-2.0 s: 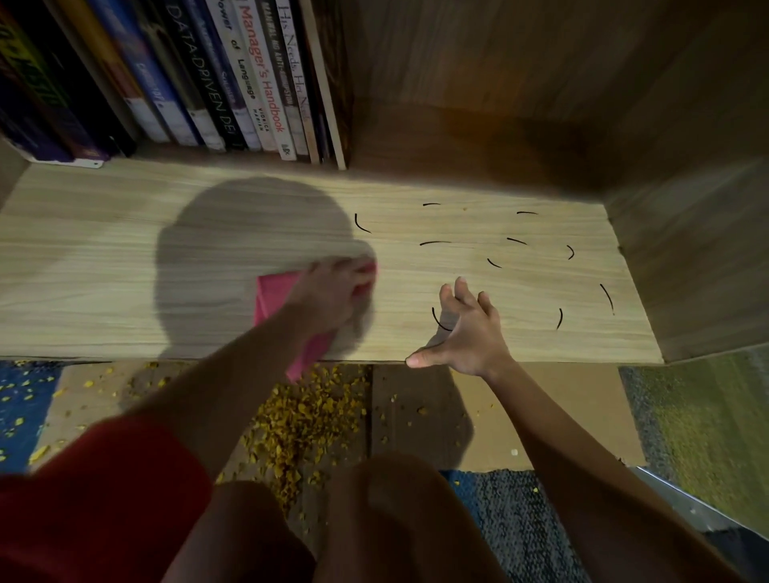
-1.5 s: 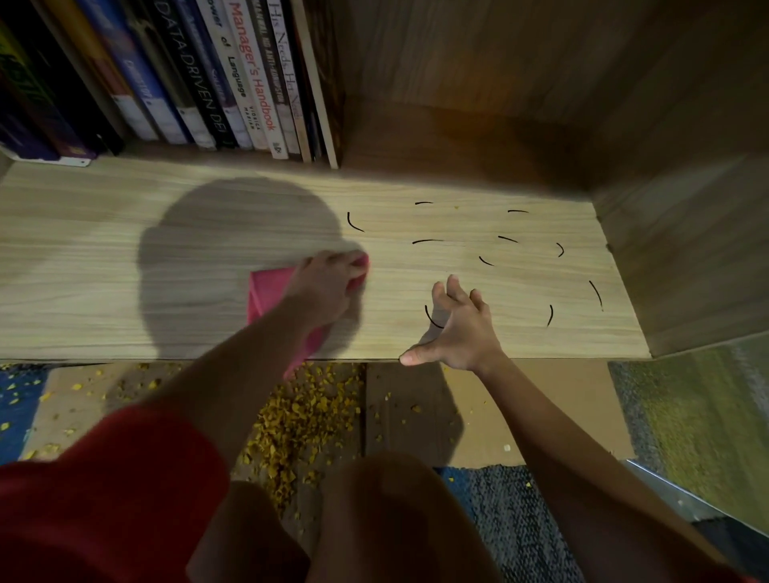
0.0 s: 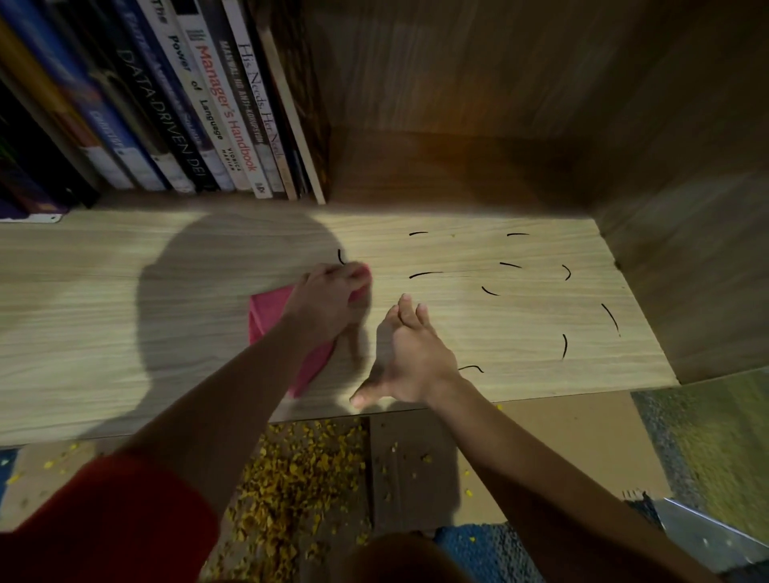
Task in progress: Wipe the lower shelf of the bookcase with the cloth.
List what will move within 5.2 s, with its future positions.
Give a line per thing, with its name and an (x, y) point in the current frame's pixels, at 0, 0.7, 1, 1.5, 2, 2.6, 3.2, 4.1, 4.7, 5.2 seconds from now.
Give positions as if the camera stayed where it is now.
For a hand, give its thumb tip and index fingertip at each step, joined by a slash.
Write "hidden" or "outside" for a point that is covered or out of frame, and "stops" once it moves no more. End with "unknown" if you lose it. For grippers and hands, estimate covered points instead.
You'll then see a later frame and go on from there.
pink cloth: (288, 320) (282, 324) (276, 311) (264, 316) (279, 307) (279, 290) (265, 304) (252, 292) (240, 299) (288, 294)
left hand: (348, 292)/(371, 262) (346, 298)/(372, 262) (341, 284)/(355, 254) (329, 293)/(350, 253) (334, 270)/(346, 251) (331, 259)/(339, 244) (330, 291)/(353, 250) (289, 250)/(303, 221) (272, 255)/(284, 221) (335, 265)/(346, 254)

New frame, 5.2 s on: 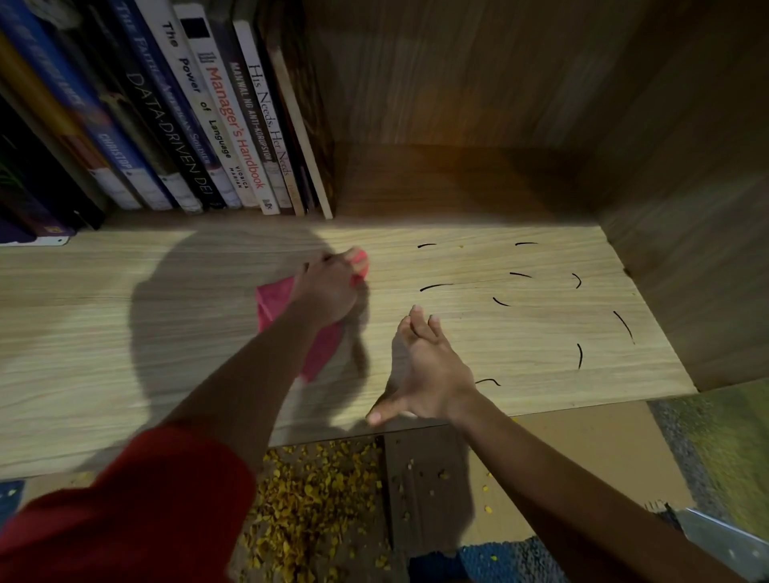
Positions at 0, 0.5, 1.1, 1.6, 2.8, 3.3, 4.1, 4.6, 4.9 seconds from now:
pink cloth: (298, 310) (314, 367) (352, 414) (341, 402) (368, 394) (371, 394) (354, 387) (368, 399) (364, 392)
left hand: (345, 280)/(355, 268) (376, 347)/(395, 304) (401, 396)/(436, 356) (390, 379)/(428, 340) (416, 376)/(447, 336) (429, 391)/(449, 385) (417, 374)/(429, 344) (438, 399)/(457, 369) (429, 388)/(444, 361)
right hand: (365, 420)/(407, 309) (371, 418)/(403, 312) (474, 430)/(484, 344) (475, 428)/(485, 343) (474, 423)/(484, 343) stops

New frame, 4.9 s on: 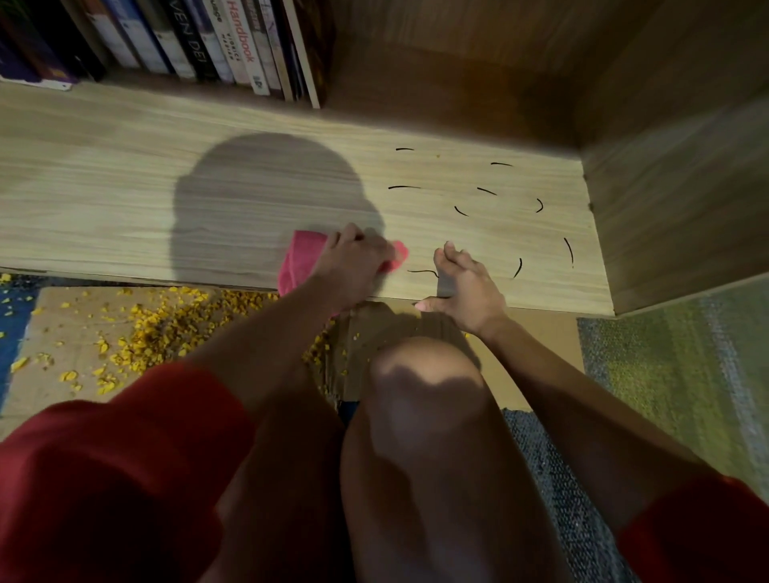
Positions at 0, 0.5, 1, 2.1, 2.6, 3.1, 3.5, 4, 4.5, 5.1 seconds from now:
pink cloth: (320, 261) (325, 267) (334, 264) (349, 272) (345, 264) (345, 262) (362, 275) (402, 292) (433, 281) (437, 233)
left hand: (375, 266)/(394, 249) (377, 277)/(402, 262) (371, 266)/(388, 251) (392, 292)/(435, 275) (397, 276)/(433, 258) (398, 262)/(421, 241) (403, 265)/(419, 243) (354, 239)/(363, 212) (382, 221)/(353, 175) (382, 247)/(347, 174)
right hand: (415, 303)/(435, 244) (415, 302)/(435, 244) (415, 303)/(435, 243) (444, 305)/(457, 255) (441, 306)/(456, 256) (442, 305)/(456, 255) (446, 308)/(456, 259) (391, 253)/(393, 238) (402, 270)/(418, 206) (404, 217)/(404, 170)

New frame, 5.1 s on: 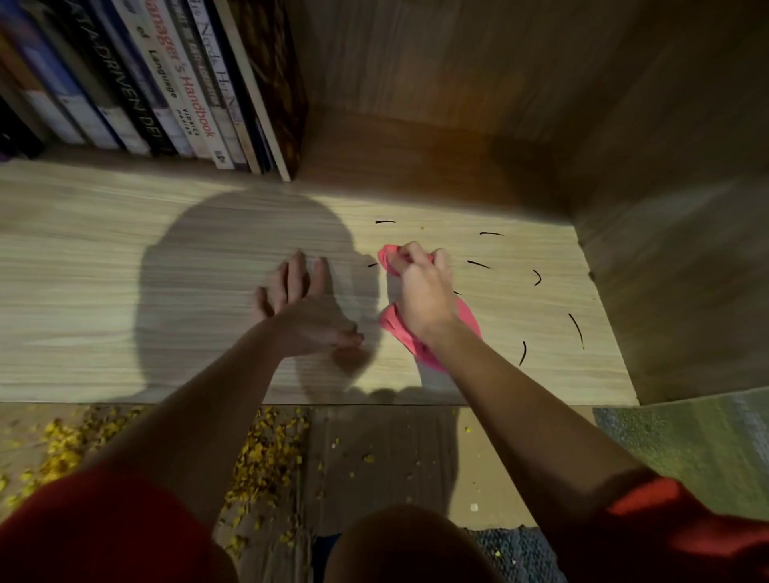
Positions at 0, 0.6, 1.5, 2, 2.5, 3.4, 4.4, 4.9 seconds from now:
pink cloth: (427, 315) (418, 315) (416, 312) (418, 328) (419, 301) (401, 285) (411, 331) (468, 356)
left hand: (363, 336)/(321, 252) (363, 337)/(320, 252) (365, 338)/(319, 251) (367, 331)/(323, 254) (364, 318)/(341, 253) (358, 311)/(329, 229) (352, 297)/(327, 215) (407, 344)/(380, 268)
right hand: (388, 298)/(385, 246) (375, 301)/(375, 245) (374, 299)/(372, 244) (395, 300)/(378, 252) (382, 278)/(376, 233) (372, 253)/(359, 229) (376, 303)/(376, 250) (443, 322)/(462, 273)

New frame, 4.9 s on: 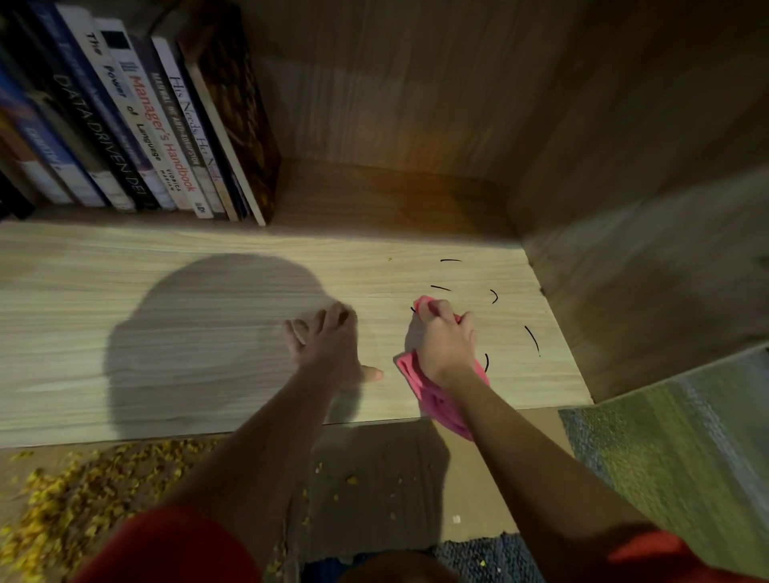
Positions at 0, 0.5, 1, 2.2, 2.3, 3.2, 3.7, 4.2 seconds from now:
pink cloth: (437, 373) (441, 370) (417, 385) (373, 458) (375, 420) (405, 314) (393, 335) (388, 477)
left hand: (380, 365)/(352, 298) (380, 366)/(355, 300) (329, 342)/(344, 332) (295, 362)/(297, 334) (293, 363)/(304, 331) (346, 359)/(327, 312) (332, 344)/(324, 317) (315, 392)/(330, 358)
right hand: (412, 343)/(425, 297) (402, 353)/(410, 295) (383, 366)/(370, 314) (340, 414)/(313, 411) (355, 374)/(325, 363) (417, 266)/(414, 253) (363, 301)/(340, 285) (363, 435)/(335, 429)

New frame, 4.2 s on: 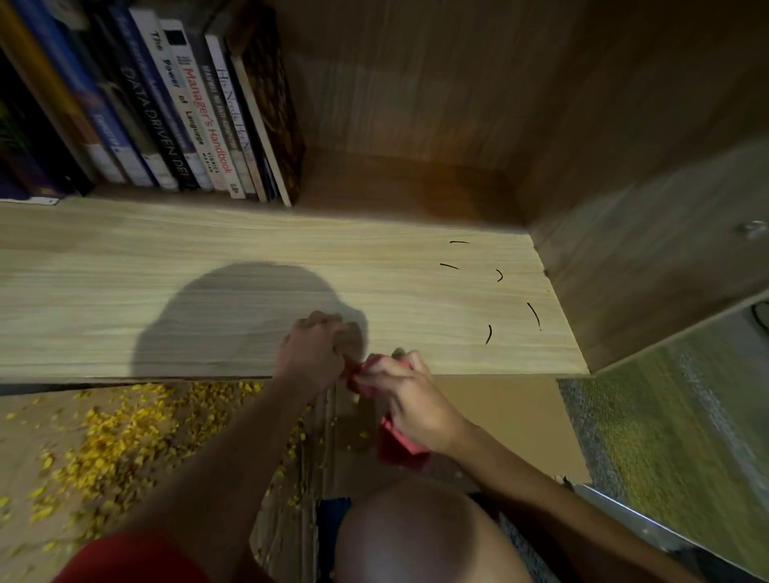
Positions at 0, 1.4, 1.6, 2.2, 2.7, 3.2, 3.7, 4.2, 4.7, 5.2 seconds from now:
pink cloth: (396, 421) (503, 375) (502, 385) (492, 386) (515, 362) (505, 385) (510, 362) (478, 380) (525, 376) (544, 367)
left hand: (333, 351)/(347, 324) (455, 379)/(450, 323) (455, 375)/(449, 314) (455, 374)/(449, 312) (456, 373)/(449, 313) (456, 373)/(450, 312) (457, 375)/(450, 314) (412, 338)/(433, 302) (445, 338)/(460, 308) (471, 366)/(464, 301)
right hand: (375, 382)/(350, 379) (511, 353)/(496, 317) (505, 365)/(486, 327) (504, 370)/(477, 331) (519, 342)/(493, 315) (512, 360)/(489, 331) (510, 341)/(488, 307) (476, 371)/(461, 341) (544, 362)/(535, 329) (553, 347)/(533, 309)

